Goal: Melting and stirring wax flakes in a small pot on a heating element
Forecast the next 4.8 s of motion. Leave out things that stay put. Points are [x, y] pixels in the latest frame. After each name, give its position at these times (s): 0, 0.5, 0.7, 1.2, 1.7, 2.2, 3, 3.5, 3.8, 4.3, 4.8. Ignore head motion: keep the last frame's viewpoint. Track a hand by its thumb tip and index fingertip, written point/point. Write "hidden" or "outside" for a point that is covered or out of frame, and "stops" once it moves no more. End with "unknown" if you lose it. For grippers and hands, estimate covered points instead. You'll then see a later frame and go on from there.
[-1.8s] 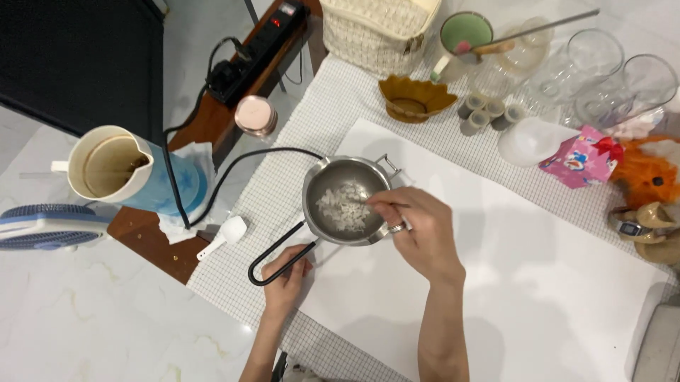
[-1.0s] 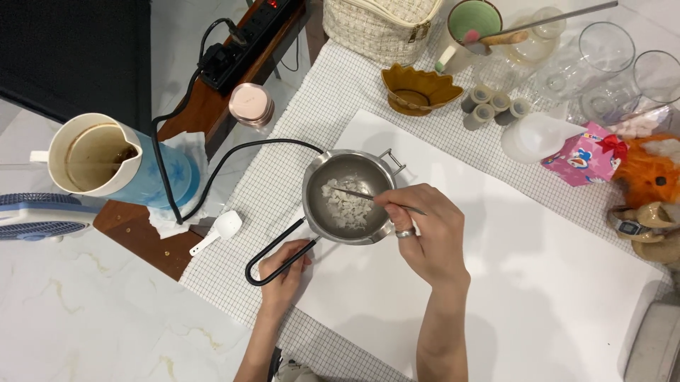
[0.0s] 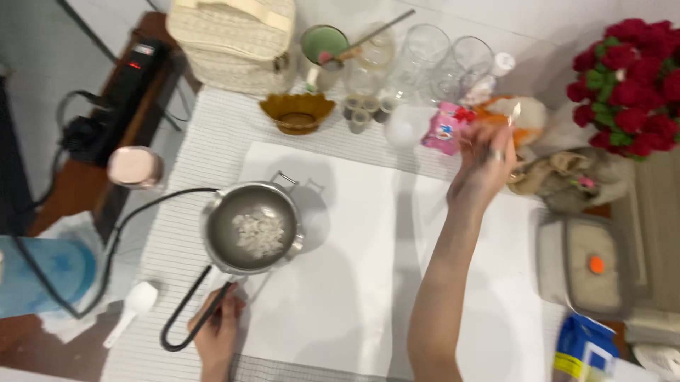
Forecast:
thin metal stirring tool: [504, 136] [445, 112] [429, 106] [438, 279] [448, 299] [476, 273] [531, 221] [322, 228] [284, 216] [286, 216] [289, 232]
translucent white plastic cup: [406, 127] [409, 126] [410, 125] [429, 241] [400, 254] [439, 258] stops
left hand: [228, 295]/[234, 286] [232, 294]/[240, 285] [232, 296]/[241, 287] [308, 352]/[317, 341] [399, 282]/[388, 239] [437, 284]/[435, 229] [425, 323]/[435, 279] [142, 282]/[157, 268] [217, 280]/[178, 235] [248, 252]/[214, 216] [242, 252]/[239, 209]
right hand: [510, 126]/[484, 150] [409, 124]/[432, 103] [422, 121]/[431, 106] [440, 228]/[440, 220] [417, 239]/[409, 232] [438, 252]/[446, 242] [512, 204]/[516, 211] [318, 222]/[314, 221] [287, 210]/[283, 212] [296, 213]/[289, 218] [297, 230]/[283, 234]

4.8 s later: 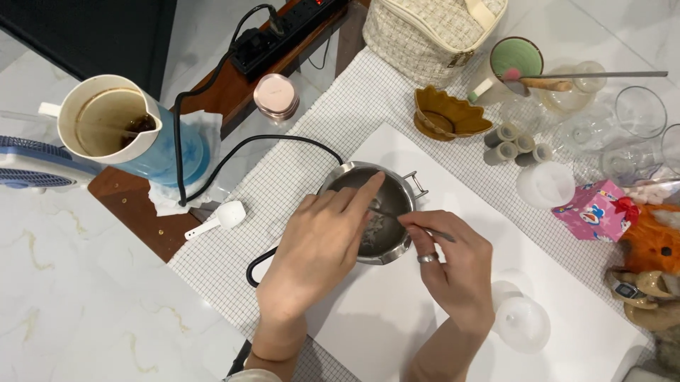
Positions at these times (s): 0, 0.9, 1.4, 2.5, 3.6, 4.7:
thin metal stirring tool: [410, 223] [402, 218] [383, 215] [386, 210] [386, 220] [387, 230]
left hand: [359, 217]/[378, 175] [351, 202]/[361, 165] [340, 193]/[343, 156] [342, 197]/[351, 157] [361, 207]/[373, 168] unknown
right hand: [419, 224]/[404, 221] [414, 219]/[400, 220] [390, 219]/[380, 215] [398, 215]/[383, 212] [388, 222]/[381, 219] [380, 222]/[378, 225]

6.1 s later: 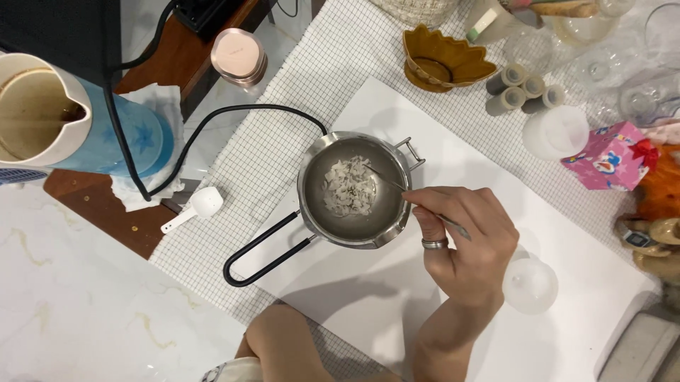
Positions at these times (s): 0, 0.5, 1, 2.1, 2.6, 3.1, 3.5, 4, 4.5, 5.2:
thin metal stirring tool: [418, 201] [389, 223] [423, 192] [422, 203] [414, 210] [423, 212] [417, 207] [411, 205] [404, 211] [411, 196]
right hand: [435, 200]/[409, 197] [395, 223]/[385, 223] [430, 188]/[417, 193] [425, 207]/[412, 210] [417, 210]/[407, 220] [428, 209]/[416, 218] [424, 208]/[412, 215] [416, 205]/[404, 211] [409, 211]/[397, 214] [420, 198]/[409, 202]

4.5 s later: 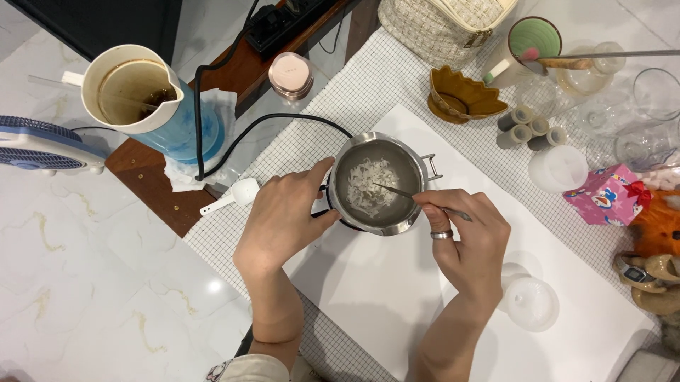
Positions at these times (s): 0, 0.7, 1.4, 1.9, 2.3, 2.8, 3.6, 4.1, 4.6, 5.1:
thin metal stirring tool: [422, 201] [429, 189] [423, 201] [430, 204] [419, 201] [421, 204] [416, 203] stops
right hand: [427, 200]/[416, 203] [436, 190]/[426, 195] [425, 199]/[417, 205] [437, 202]/[426, 207] [424, 200]/[414, 205] [422, 201]/[413, 206] [417, 202]/[408, 205] [411, 201]/[403, 204] stops

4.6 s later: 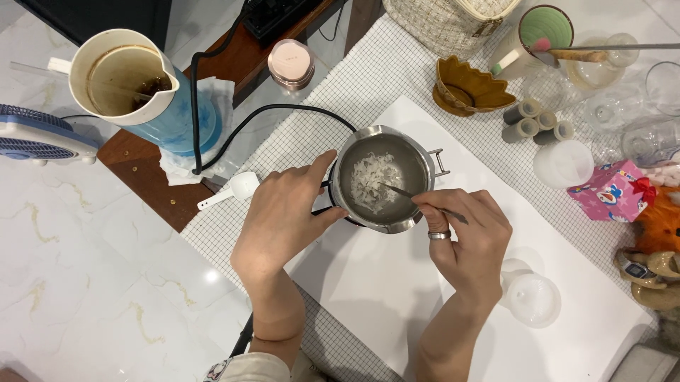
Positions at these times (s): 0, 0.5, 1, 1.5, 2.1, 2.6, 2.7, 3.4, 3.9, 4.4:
thin metal stirring tool: [422, 202] [420, 200] [424, 203] [409, 212] [431, 199] [425, 187] [419, 184] [424, 188] [430, 185] [459, 188]
left hand: [338, 218]/[335, 156] [338, 219]/[335, 157] [338, 218]/[336, 154] [340, 218]/[337, 157] [341, 217]/[336, 156] [342, 217]/[338, 156] [341, 218]/[337, 156] [340, 219]/[336, 157] [341, 218]/[338, 155] [336, 179]/[339, 156]
right hand: [420, 200]/[413, 204] [419, 201]/[411, 205] [423, 204]/[417, 209] [411, 208]/[404, 209] [434, 196]/[421, 198] [433, 192]/[421, 189] [426, 190]/[415, 187] [430, 187]/[416, 186] [436, 189]/[424, 187] [465, 186]/[453, 189]

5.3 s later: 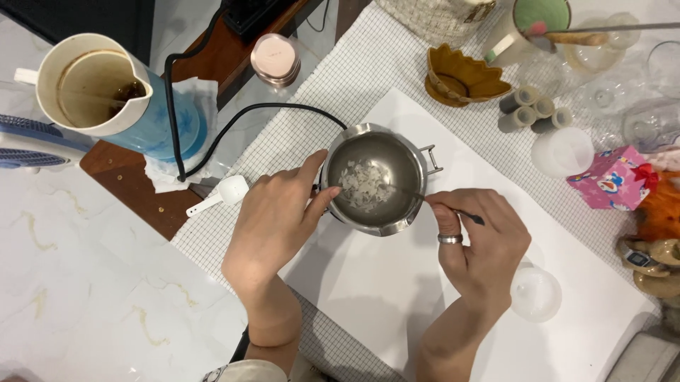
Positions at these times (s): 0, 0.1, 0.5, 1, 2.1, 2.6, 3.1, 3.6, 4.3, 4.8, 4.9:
thin metal stirring tool: [433, 202] [431, 202] [436, 199] [440, 199] [427, 201] [425, 199] [418, 216] [413, 211] [408, 206] [428, 207] [434, 203]
left hand: [338, 192]/[325, 156] [340, 193]/[325, 155] [344, 196]/[325, 154] [340, 195]/[323, 154] [341, 198]/[321, 157] [341, 198]/[322, 156] [341, 197]/[324, 156] [341, 198]/[323, 156] [331, 214]/[322, 166] stops
right hand: [438, 200]/[428, 202] [436, 199]/[427, 202] [438, 196]/[428, 205] [449, 195]/[434, 209] [433, 198]/[418, 205] [428, 198]/[413, 203] [422, 213]/[405, 215] [411, 208]/[401, 213] [404, 205]/[397, 210] [435, 204]/[420, 206] [437, 200]/[422, 202]

